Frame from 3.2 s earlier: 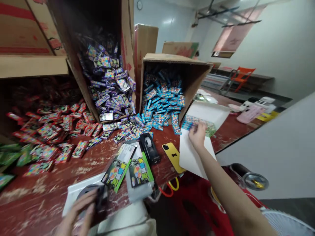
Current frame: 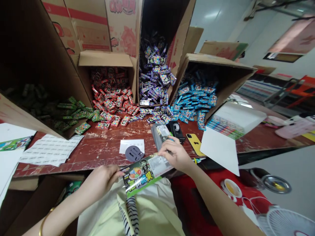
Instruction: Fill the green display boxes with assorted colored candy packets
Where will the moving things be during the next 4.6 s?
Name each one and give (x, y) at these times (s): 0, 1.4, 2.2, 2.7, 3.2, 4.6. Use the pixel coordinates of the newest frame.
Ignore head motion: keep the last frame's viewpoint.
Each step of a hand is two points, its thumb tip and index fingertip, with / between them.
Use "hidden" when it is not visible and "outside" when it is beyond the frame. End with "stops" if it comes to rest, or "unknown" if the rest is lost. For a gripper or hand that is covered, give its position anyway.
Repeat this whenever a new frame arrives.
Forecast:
green and black display box: (147, 172) (98, 161) (127, 162) (126, 160) (126, 158) (130, 175)
blue candy packet: hidden hidden hidden (187, 112) (189, 116) (139, 127)
left hand: (124, 170)/(119, 177) (93, 146)/(93, 147) (117, 146)/(118, 150) unknown
right hand: (158, 149)/(159, 156) (131, 161)/(132, 150) (133, 149)/(127, 153) (185, 110)/(185, 112) (188, 112)/(189, 114) (134, 120)/(134, 122)

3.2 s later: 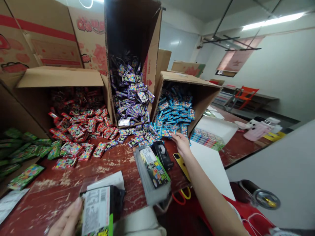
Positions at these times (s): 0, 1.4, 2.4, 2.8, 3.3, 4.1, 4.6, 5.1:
green and black display box: (96, 220) outside outside outside outside outside outside outside
blue candy packet: (173, 136) (102, 187) (101, 216) hidden hidden hidden hidden hidden
purple candy packet: hidden hidden hidden hidden (133, 142) (96, 187) (83, 217) hidden
left hand: (87, 197)/(89, 194) (82, 230)/(98, 218) (89, 229)/(104, 225) (81, 228)/(87, 208) (81, 217)/(68, 207) (79, 231)/(63, 224) (87, 234)/(71, 225) (71, 234)/(61, 226)
right hand: (170, 132)/(172, 133) (93, 177)/(93, 178) (94, 205)/(95, 210) outside/(93, 227) (132, 148)/(129, 141) (82, 176)/(88, 171) (68, 215)/(75, 215) (81, 205)/(82, 205)

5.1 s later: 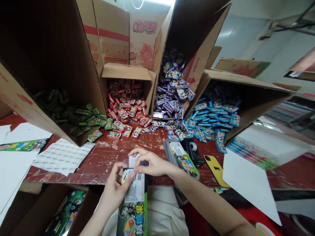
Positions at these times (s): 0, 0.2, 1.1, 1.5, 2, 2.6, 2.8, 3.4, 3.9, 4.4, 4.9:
green and black display box: (132, 205) (131, 196) (127, 203) (115, 203) (104, 193) (138, 222) (144, 227) (138, 231) (140, 225) (139, 225) (139, 222)
red candy packet: (137, 132) (136, 132) (130, 159) hidden hidden hidden hidden hidden hidden hidden hidden
green candy packet: hidden hidden hidden hidden (104, 136) (138, 155) (140, 163) (138, 175) (136, 173) hidden hidden
left hand: (134, 172)/(126, 167) (134, 172)/(124, 169) (133, 172)/(120, 157) (126, 172)/(120, 173) (110, 169)/(105, 170) (137, 175)/(123, 159) (140, 177)/(125, 157) (135, 181)/(131, 173) (135, 181)/(129, 173) (134, 181)/(129, 171) (130, 179)/(126, 174)
right hand: (135, 160)/(135, 161) (140, 138)/(133, 134) (133, 163)/(127, 155) (119, 153)/(119, 157) (100, 138)/(104, 137) (137, 156)/(134, 141) (142, 166)/(137, 152) (145, 181)/(142, 171) (145, 184)/(151, 171) (145, 183)/(150, 173) (143, 175)/(142, 172)

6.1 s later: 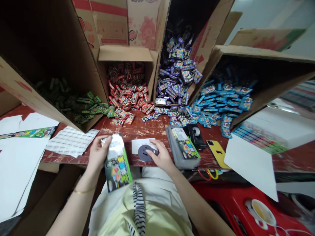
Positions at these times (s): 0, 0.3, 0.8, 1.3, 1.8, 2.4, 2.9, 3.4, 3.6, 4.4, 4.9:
green and black display box: (117, 163) (114, 153) (111, 149) stops
round gray metal weight: (147, 153) (146, 152) (160, 137) (157, 134) (160, 135) stops
folded white sticker sheet: (142, 146) (142, 146) (146, 145) (144, 148) (148, 154) (157, 170) (160, 170) (157, 166) (156, 168) (160, 171) (148, 155)
left hand: (112, 137)/(110, 137) (115, 136)/(112, 132) (142, 153)/(140, 143) (141, 161)/(141, 155) (141, 159)/(141, 146) (139, 149)/(134, 159) (141, 149)/(138, 152) (140, 146)/(138, 154) (143, 147)/(141, 148) (137, 144)/(136, 158) (140, 145)/(137, 147)
right hand: (147, 153)/(147, 143) (147, 159)/(146, 148) (161, 140)/(162, 134) (155, 138)/(155, 132) (149, 149)/(149, 145) (158, 147)/(159, 148) (159, 145)/(161, 147) (163, 142)/(160, 149) (160, 145)/(159, 148) (160, 139)/(162, 146) (162, 137)/(160, 139)

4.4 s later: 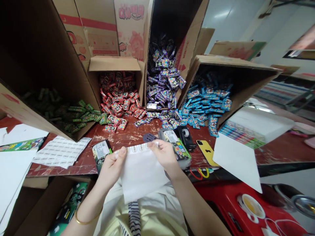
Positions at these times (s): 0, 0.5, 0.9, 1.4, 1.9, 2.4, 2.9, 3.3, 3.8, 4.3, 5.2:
round gray metal weight: (150, 138) (150, 138) (148, 135) (139, 155) (138, 158) stops
folded white sticker sheet: (142, 170) (139, 159) (139, 153) stops
left hand: (127, 148)/(126, 163) (132, 150)/(130, 152) (133, 148)/(131, 150) (135, 149)/(131, 150) (134, 148)/(131, 150) (134, 147)/(128, 151) (134, 146)/(132, 150) (133, 146)/(131, 149) (132, 147)/(131, 148) (132, 145)/(128, 150) (133, 149)/(129, 149)
right hand: (149, 142)/(151, 149) (153, 141)/(152, 143) (152, 140)/(152, 136) (142, 167)/(141, 162) (146, 148)/(146, 145) (147, 150)/(146, 144) (149, 152)/(149, 150) (148, 151)/(149, 150) (148, 150)/(149, 150) (149, 148)/(149, 150) (145, 145)/(144, 136)

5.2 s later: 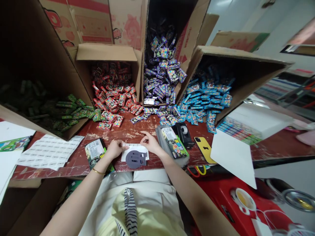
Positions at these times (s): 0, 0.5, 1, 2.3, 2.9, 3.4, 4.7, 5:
green and black display box: (97, 157) (100, 158) (101, 167) (124, 210) (126, 207) (124, 210) (130, 196) (127, 159)
folded white sticker sheet: (135, 151) (127, 156) (127, 156) (127, 156) (127, 156) (127, 156) (127, 156) hidden
left hand: (129, 147)/(125, 147) (111, 149)/(102, 141) (99, 179)/(86, 171) (126, 172)/(122, 168) (132, 173)/(124, 165) (120, 163)/(122, 168) (135, 192)/(130, 180) (98, 174)/(106, 160)
right hand: (142, 143)/(142, 133) (140, 149)/(149, 130) (105, 162)/(120, 137) (135, 164)/(154, 138) (128, 161)/(134, 130) (129, 175)/(131, 145) (133, 158)/(130, 142) (148, 150)/(149, 138)

